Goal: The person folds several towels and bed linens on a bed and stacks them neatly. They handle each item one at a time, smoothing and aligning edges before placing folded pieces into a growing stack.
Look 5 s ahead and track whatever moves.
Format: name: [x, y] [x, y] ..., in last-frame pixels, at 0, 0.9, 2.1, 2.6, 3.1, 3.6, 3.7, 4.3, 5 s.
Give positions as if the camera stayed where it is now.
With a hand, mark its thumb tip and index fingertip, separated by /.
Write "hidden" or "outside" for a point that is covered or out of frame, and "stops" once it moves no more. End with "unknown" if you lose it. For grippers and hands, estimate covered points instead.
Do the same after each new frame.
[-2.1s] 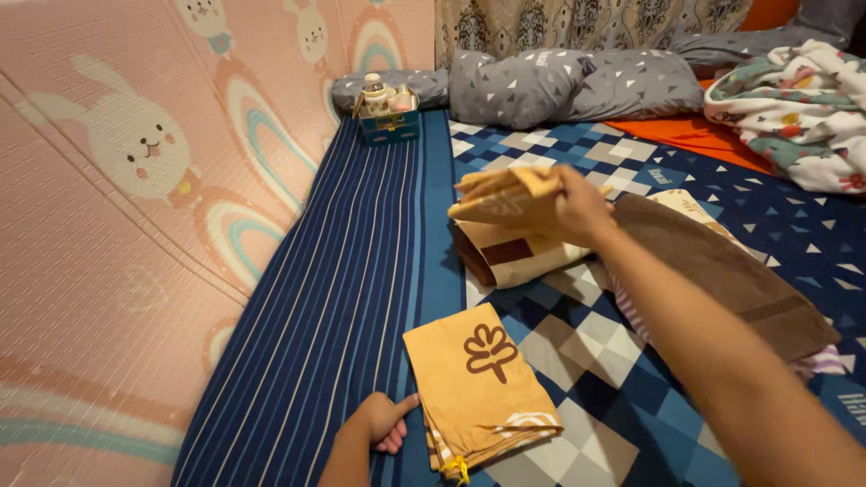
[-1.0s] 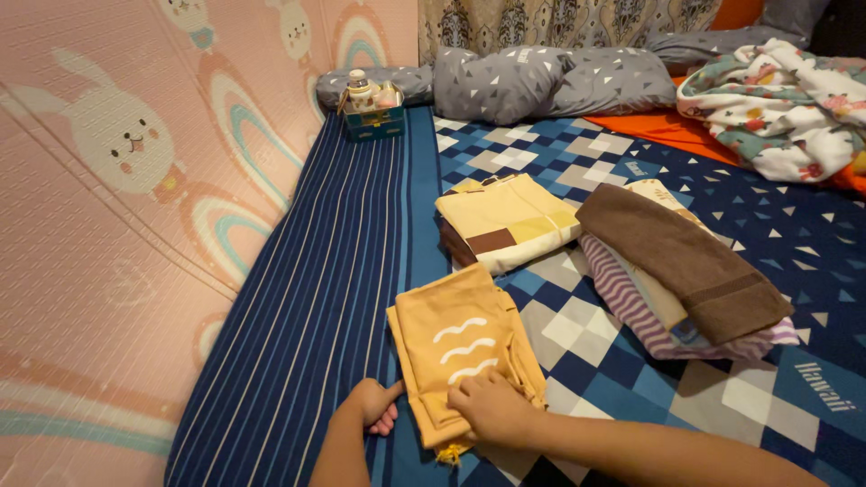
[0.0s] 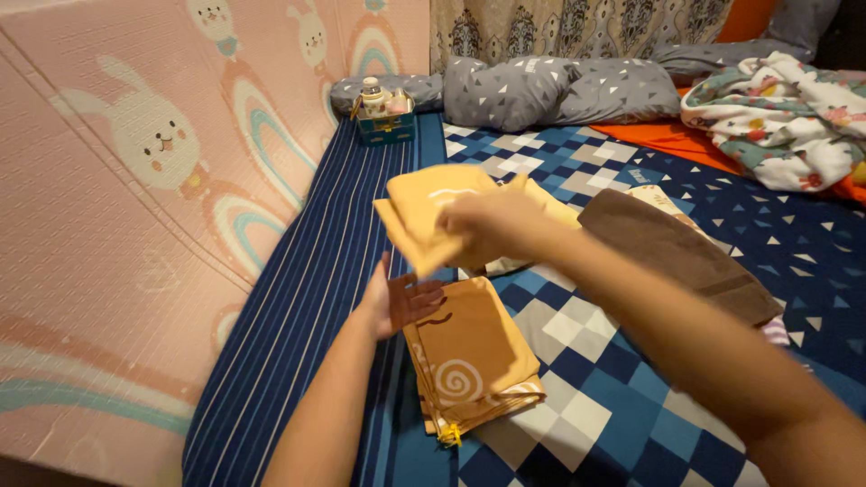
orange cloth with white waves: [436, 210] [464, 339] [468, 336] [401, 324] [221, 230] [271, 241] [290, 237] [300, 256] [423, 226]
orange leaf-print cloth with yellow tie: [480, 409] [480, 409] [477, 388] [392, 424] [243, 355] [253, 368] [270, 360] [253, 377] [401, 337]
yellow and brown bed sheet: [541, 210] [541, 210] [506, 208] [515, 248] [393, 206] [453, 365] [460, 364] [452, 367] [577, 320]
left hand: [385, 255]/[433, 276] [431, 328]/[394, 332] [431, 330]/[439, 338] [357, 303]/[360, 307] [192, 241]/[186, 242] [221, 234]/[215, 237] [236, 229]/[231, 235] [254, 237]/[249, 233] [373, 220]/[382, 224]
right hand: [485, 252]/[456, 232] [485, 338]/[506, 305] [500, 256]/[497, 262] [485, 243]/[483, 243] [496, 200]/[471, 202] [477, 349]/[481, 301] [435, 397]/[433, 335] [472, 309]/[463, 316] [695, 270]/[663, 265]

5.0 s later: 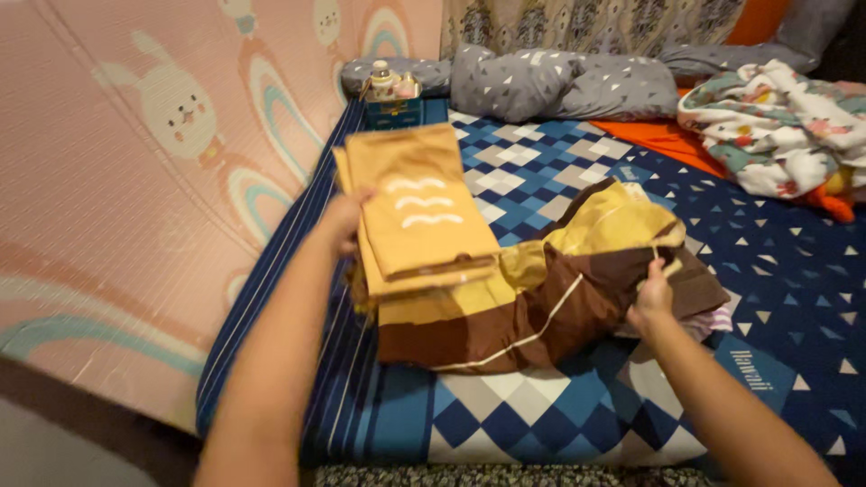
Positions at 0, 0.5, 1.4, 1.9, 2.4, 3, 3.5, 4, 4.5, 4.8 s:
orange cloth with white waves: [418, 203] [461, 305] hidden hidden hidden hidden hidden hidden hidden hidden
orange leaf-print cloth with yellow tie: [392, 292] [448, 378] [421, 379] stops
yellow and brown bed sheet: [548, 291] [576, 288] [450, 301] [436, 294] [437, 297] [443, 294] [445, 304] stops
left hand: [374, 194]/[382, 200] [435, 297]/[427, 306] [393, 286]/[406, 298] [452, 294]/[449, 273] [465, 321]/[456, 304] [454, 301]/[451, 276] [428, 288]/[417, 264] [435, 298]/[412, 278] [441, 338]/[425, 310] [441, 340]/[421, 311]
right hand: [659, 255]/[632, 250] [639, 266]/[615, 267] [401, 341]/[395, 322] [451, 329]/[447, 296] [458, 331]/[488, 273] [451, 319]/[451, 274] [472, 277]/[487, 263] [476, 280]/[487, 262] [452, 331]/[461, 296] [479, 305]/[502, 275]

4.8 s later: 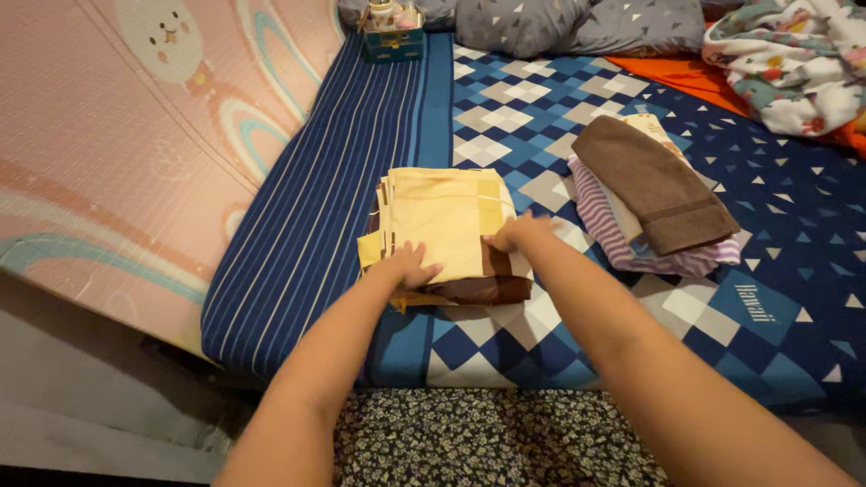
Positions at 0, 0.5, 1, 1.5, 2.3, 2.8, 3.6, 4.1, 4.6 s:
orange leaf-print cloth with yellow tie: [421, 305] [421, 305] [421, 305] [421, 305] [421, 305] [421, 305] [418, 309] [320, 309] hidden
yellow and brown bed sheet: [444, 233] [444, 233] [444, 233] [444, 233] [444, 233] [445, 241] [453, 238] [373, 226] [373, 226]
left hand: [441, 266]/[421, 240] [473, 267]/[446, 223] [464, 234]/[449, 201] [433, 220]/[392, 206] [440, 281]/[429, 246] [422, 275]/[376, 255] [409, 256]/[415, 265] [318, 256]/[268, 215] [503, 209]/[485, 160]
right hand: [479, 234]/[503, 205] [464, 242]/[479, 215] [462, 224]/[468, 193] [462, 214]/[493, 197] [467, 266]/[475, 229] [511, 273]/[514, 265] [499, 257]/[491, 257] [449, 251]/[464, 224] [634, 186]/[668, 148]

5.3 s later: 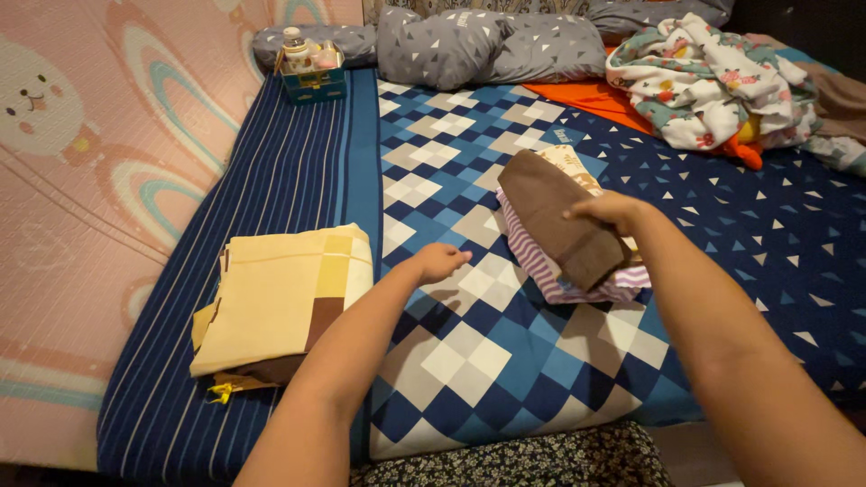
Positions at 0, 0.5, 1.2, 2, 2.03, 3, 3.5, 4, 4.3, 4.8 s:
brown towel: [562, 219] [404, 271] [280, 311] [286, 379] stops
cream patterned towel: [568, 165] [568, 165] [568, 165] [565, 207] [564, 205] [570, 208] [570, 205] [435, 241] [325, 228] [290, 290]
left hand: [469, 254]/[461, 262] [361, 212]/[392, 218] [279, 300]/[261, 302] [451, 255]/[431, 214] [461, 255]/[442, 216] [580, 241]/[572, 257] [564, 225]/[574, 233] [401, 210]/[456, 226] [303, 196]/[333, 188] [254, 299]/[261, 298]
right hand: [563, 213]/[568, 214] [411, 239]/[404, 233] [314, 324]/[341, 289] [569, 223]/[610, 204] [571, 223]/[617, 204] [592, 236]/[608, 236] [561, 271]/[576, 213] [463, 258]/[443, 222] [357, 269]/[324, 244] [298, 362]/[269, 330]

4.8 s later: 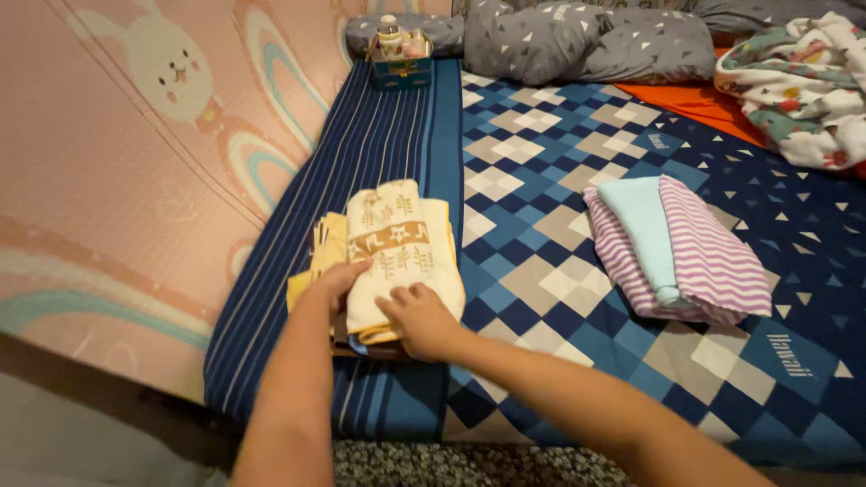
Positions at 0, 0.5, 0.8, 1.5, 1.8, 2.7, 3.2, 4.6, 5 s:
thin pink zigzag towel: [712, 250] [712, 250] [731, 238] [726, 219] [726, 221] [711, 207] [704, 221] [403, 153] [387, 244]
light blue towel: [641, 233] [641, 233] [641, 233] [668, 211] [666, 212] [684, 227] [664, 219] stops
left hand: [352, 263]/[355, 264] [382, 236]/[380, 216] [536, 253]/[535, 228] [681, 254]/[664, 252] [668, 258]/[667, 268] [652, 240]/[657, 256] [648, 245]/[656, 262] [377, 127]/[377, 113] [424, 230]/[410, 206]
right hand: [396, 323]/[375, 291] [623, 263]/[647, 210] [655, 298]/[674, 246] [697, 289]/[691, 250] [691, 292]/[688, 251] [730, 221]/[726, 230] [665, 265]/[682, 235] [388, 234]/[367, 204] [447, 276]/[438, 256]

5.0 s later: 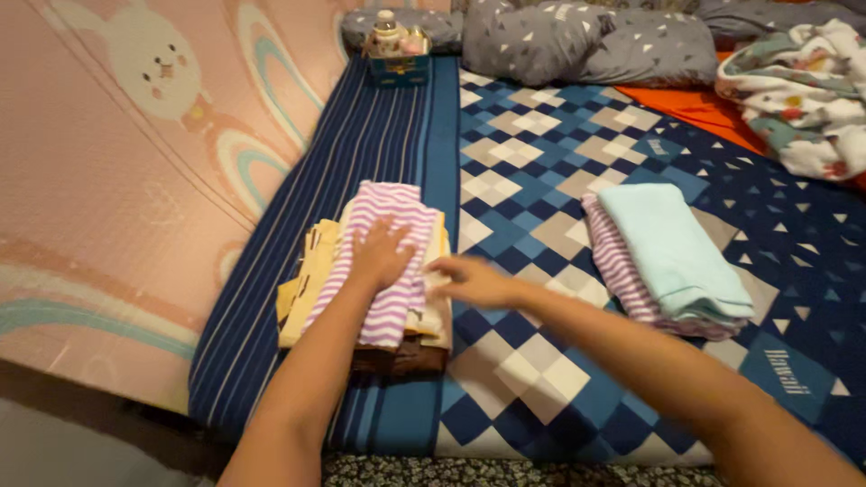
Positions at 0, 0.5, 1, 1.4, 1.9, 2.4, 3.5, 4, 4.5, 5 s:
thin pink zigzag towel: [375, 264] [367, 346] [367, 346] [367, 346] [367, 346] [367, 346] [367, 346] [367, 346] hidden hidden
light blue towel: [673, 250] [674, 243] [653, 215] [555, 288] [395, 239] [401, 280] [386, 241] stops
thick pink zigzag towel: [617, 271] [617, 271] [617, 271] [617, 271] [617, 271] [649, 275] [650, 305] [524, 218] [396, 248] [366, 237]
left hand: [413, 247]/[400, 222] [453, 250]/[427, 222] [606, 206]/[629, 241] [523, 246]/[527, 249] [364, 212]/[359, 217] [413, 225]/[392, 182] [597, 299]/[591, 297] [467, 176]/[470, 182] [396, 269]/[379, 267] [352, 231]/[319, 210]
right hand: [437, 299]/[428, 276] [640, 302]/[663, 249] [658, 243]/[643, 213] [544, 309]/[529, 269] [344, 308]/[343, 254] [566, 280]/[569, 229] [647, 325]/[640, 320] [554, 203]/[531, 205] [411, 251]/[400, 268] [380, 239]/[421, 217]

